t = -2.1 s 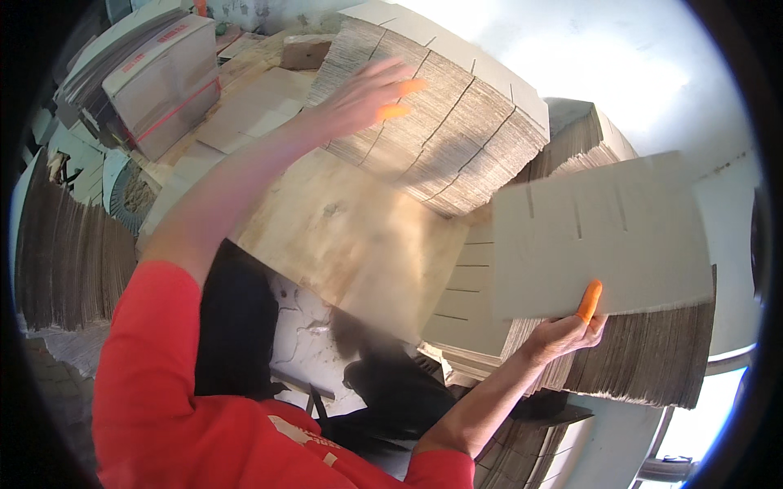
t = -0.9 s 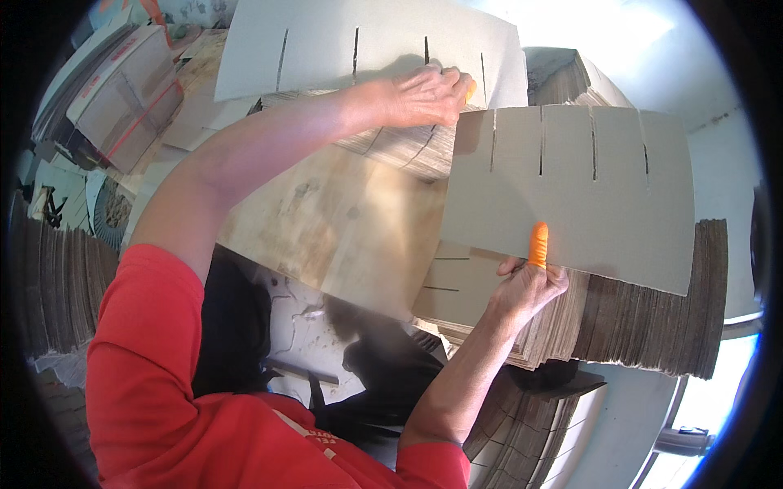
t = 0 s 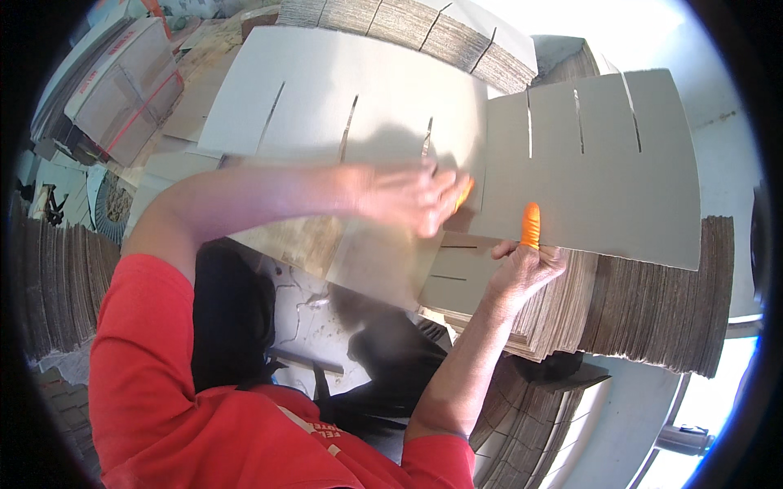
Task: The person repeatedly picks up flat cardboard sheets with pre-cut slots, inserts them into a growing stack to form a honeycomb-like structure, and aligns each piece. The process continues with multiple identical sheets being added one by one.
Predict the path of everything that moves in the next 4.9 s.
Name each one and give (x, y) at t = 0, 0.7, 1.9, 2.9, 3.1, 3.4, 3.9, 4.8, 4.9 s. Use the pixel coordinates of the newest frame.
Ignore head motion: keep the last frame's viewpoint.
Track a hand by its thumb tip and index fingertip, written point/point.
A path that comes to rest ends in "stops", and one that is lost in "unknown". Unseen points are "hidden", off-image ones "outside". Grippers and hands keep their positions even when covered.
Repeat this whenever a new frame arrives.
short slotted cardboard sheet: (585, 174) (556, 157) (562, 160) (563, 169) (555, 171) (541, 158) (538, 161) (543, 155) (540, 153)
long slotted cardboard sheet: (352, 112) (368, 187) (364, 186) (366, 272) (378, 265) (375, 262) (375, 264) (372, 267) (369, 267)
long slotted cardboard sheet: (471, 18) (475, 21) (376, 46) (354, 139) (350, 161) (367, 175) (364, 178) (355, 202) (351, 203)
long slotted cardboard sheet: hidden hidden hidden (488, 33) (488, 33) (477, 19) (386, 23) (368, 71) (363, 71)
left hand: (429, 193)/(452, 178) (442, 25)/(449, 12) (442, 76)/(456, 62) (420, 213)/(453, 200) (458, 203)/(481, 164) (458, 34)/(460, 14) (464, 51)/(478, 47) (443, 138)/(457, 130) (440, 142)/(454, 134)
right hand: (534, 228)/(516, 229) (504, 230)/(490, 215) (508, 226)/(497, 210) (522, 243)/(509, 225) (510, 244)/(501, 222) (507, 234)/(490, 218) (509, 230)/(494, 208) (504, 241)/(494, 215) (518, 239)/(510, 214)

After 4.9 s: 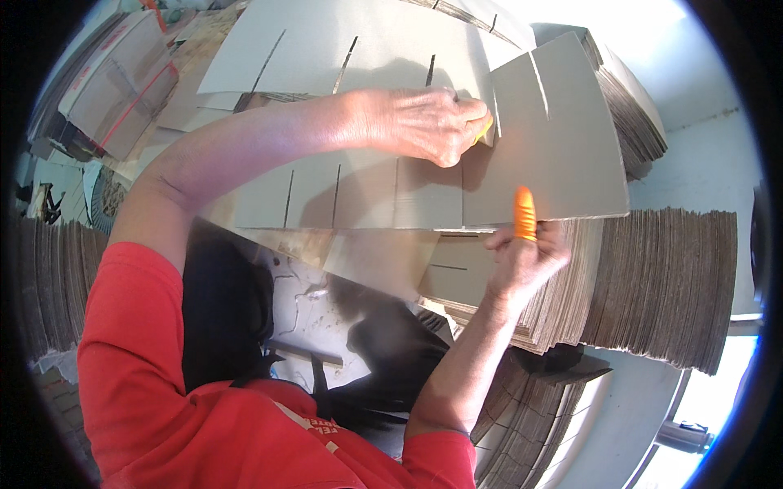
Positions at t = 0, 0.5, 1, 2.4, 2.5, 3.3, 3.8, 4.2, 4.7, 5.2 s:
short slotted cardboard sheet: (544, 141) (522, 145) (523, 152) (533, 146) (522, 143) (488, 183) (424, 239) (437, 219) (426, 219) (419, 207)
long slotted cardboard sheet: (367, 257) (363, 261) (382, 255) (354, 277) (343, 283) (336, 225) (277, 231) (302, 232) (318, 226) (311, 252)
long slotted cardboard sheet: (349, 189) hidden hidden (367, 247) (356, 255) (387, 186) (300, 197) (331, 198) (339, 192) (318, 201)
long slotted cardboard sheet: (361, 55) (360, 175) (384, 168) (364, 232) (349, 230) (392, 165) (299, 176) (338, 181) (347, 168) (331, 166)
long slotted cardboard sheet: (502, 18) (502, 18) (496, 19) (343, 122) (317, 126) (398, 138) (332, 144) (334, 152) (351, 139) (329, 127)
left hand: (441, 129)/(456, 120) (496, 85)/(496, 33) (466, 14)/(464, 8) (455, 194)/(485, 177) (431, 187)/(472, 151) (301, 160)/(316, 150) (249, 195)/(243, 143) (205, 168)/(187, 125) (183, 145)/(201, 125) (188, 218)/(168, 180)
right hand: (521, 229)/(513, 203) (507, 231)/(504, 197) (508, 229)/(499, 198) (498, 201)/(555, 179) (496, 197)/(540, 161) (498, 127)/(489, 126) (432, 280)/(463, 236) (439, 296)/(457, 256) (429, 318)/(430, 309) (415, 282)/(417, 282)

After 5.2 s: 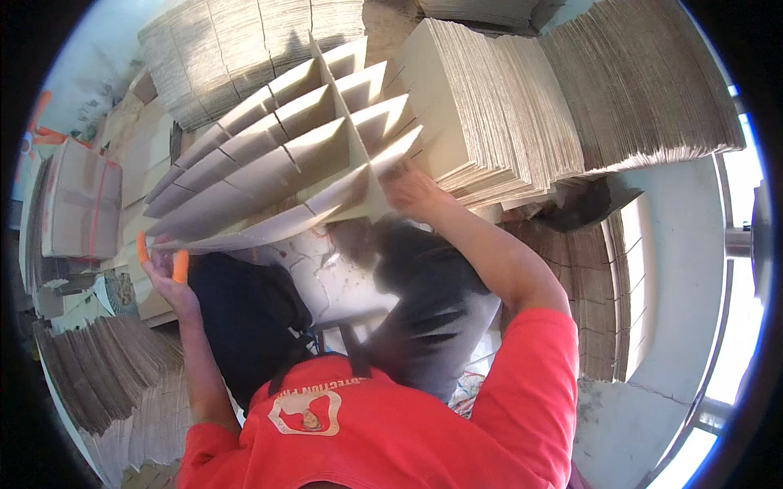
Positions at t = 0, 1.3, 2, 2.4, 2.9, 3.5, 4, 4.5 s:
short slotted cardboard sheet: (349, 128) (328, 125) (305, 125) stops
long slotted cardboard sheet: (288, 222) (230, 206) (231, 208) (231, 208) (237, 212) (246, 205) (242, 207) (239, 202)
long slotted cardboard sheet: (263, 177) (224, 177) (201, 184) stops
long slotted cardboard sheet: (251, 143) (210, 158) (172, 168) stops
long slotted cardboard sheet: (241, 119) (254, 115) (228, 112) (198, 121) (180, 129) stops
short slotted cardboard sheet: (428, 104) (428, 104) (428, 104) (437, 102) (444, 49) outside (293, 85) (290, 89)
left hand: (171, 254)/(144, 237) (196, 131)/(194, 113) (217, 104)/(214, 98) (205, 136)/(201, 114) (237, 188)/(228, 168) (276, 187)/(270, 168) (276, 188)/(280, 182) (275, 186)/(277, 182)
right hand: (396, 196)/(400, 197) (409, 203)/(416, 202) (436, 197)/(440, 188) (472, 141)/(490, 128) (509, 90)/(521, 86) (549, 73)/(568, 62) (385, 92)/(387, 26) (373, 86)/(364, 20)

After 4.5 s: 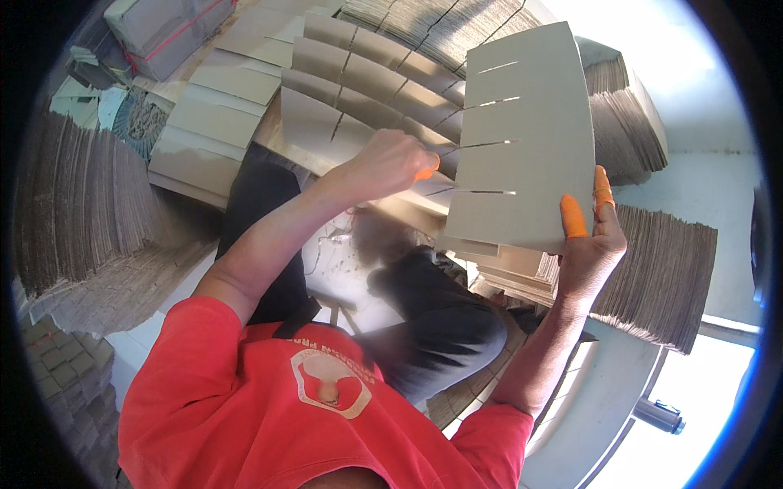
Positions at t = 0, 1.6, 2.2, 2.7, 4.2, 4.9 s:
long slotted cardboard sheet: (367, 149) (365, 145) (370, 149) (373, 155) (370, 153) (368, 172)
short slotted cardboard sheet: (520, 141) (475, 136) (455, 148) (455, 240) stops
short slotted cardboard sheet: (535, 202) (535, 202) (535, 202) (538, 195) (561, 195) (511, 127)
left hand: (414, 168)/(419, 167) (412, 166)/(423, 166) (417, 169)/(425, 169) (424, 170)/(421, 167) (425, 170)/(425, 162) (381, 156)/(389, 126)
right hand: (567, 199)/(596, 168) (504, 183)/(511, 152) (456, 200)/(476, 159) (538, 231)/(551, 230) (582, 225)/(594, 235) (587, 159)/(608, 128)

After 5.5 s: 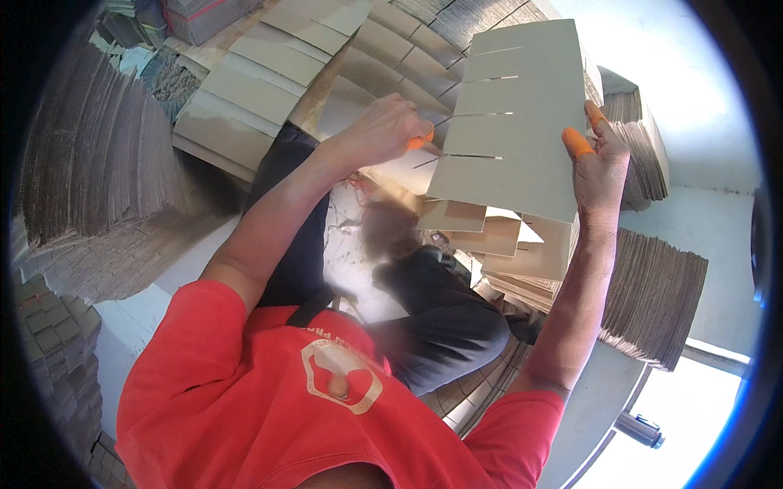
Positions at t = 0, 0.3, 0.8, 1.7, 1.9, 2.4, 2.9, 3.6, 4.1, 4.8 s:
long slotted cardboard sheet: (398, 165) (392, 167) (388, 165) (417, 151) (416, 151) (418, 152) (418, 152) (390, 155) (376, 155) (406, 174)
short slotted cardboard sheet: (511, 122) (492, 126) (467, 117) (441, 137) stops
short slotted cardboard sheet: hidden hidden hidden (551, 224) (543, 211) (559, 216) (575, 218) (509, 97) (469, 74) (430, 72)
left hand: (407, 137)/(419, 137) (408, 140)/(418, 138) (406, 137)/(419, 136) (421, 137)/(427, 133) (418, 137)/(420, 132) (417, 133)/(420, 127) (424, 136)/(426, 128) (376, 109)/(384, 93) (370, 105)/(375, 102) (375, 107)/(376, 103)
right hand: (573, 131)/(589, 105) (541, 129)/(555, 99) (497, 115)/(507, 85) (537, 161)/(549, 154) (555, 232)/(573, 235) (572, 230)/(575, 239) (593, 238)/(592, 249) (583, 98)/(603, 73) (538, 57)/(557, 36) (473, 45)/(483, 22)

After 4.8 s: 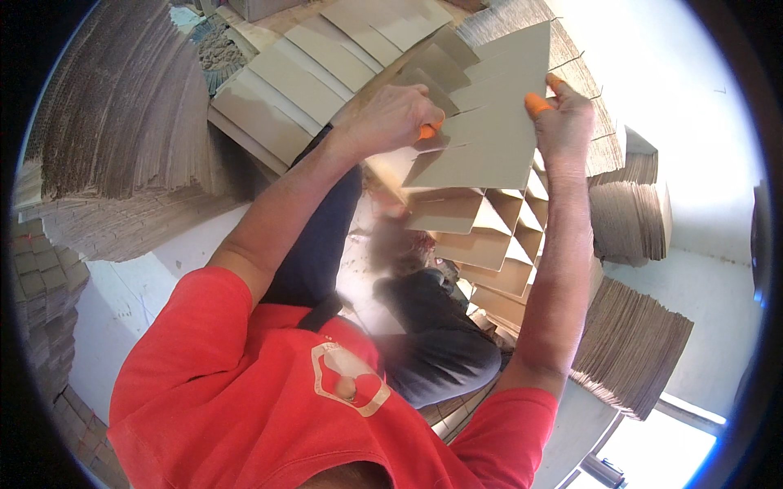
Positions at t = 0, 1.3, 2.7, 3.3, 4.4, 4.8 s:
long slotted cardboard sheet: (440, 202) (447, 189) (455, 181) (458, 179) (451, 189) (435, 182)
short slotted cardboard sheet: (492, 116) (469, 120) (473, 119) (471, 116) (463, 130) (434, 135)
left hand: (425, 131)/(426, 128) (423, 122)/(431, 122) (424, 122)/(430, 122) (423, 125)/(425, 120) (401, 139)/(403, 145) (385, 137)/(384, 141)
right hand: (530, 96)/(543, 76) (482, 125)/(486, 116) (418, 171)/(433, 169) (406, 162)/(424, 175) (387, 186)/(401, 184) (356, 235)/(363, 229)

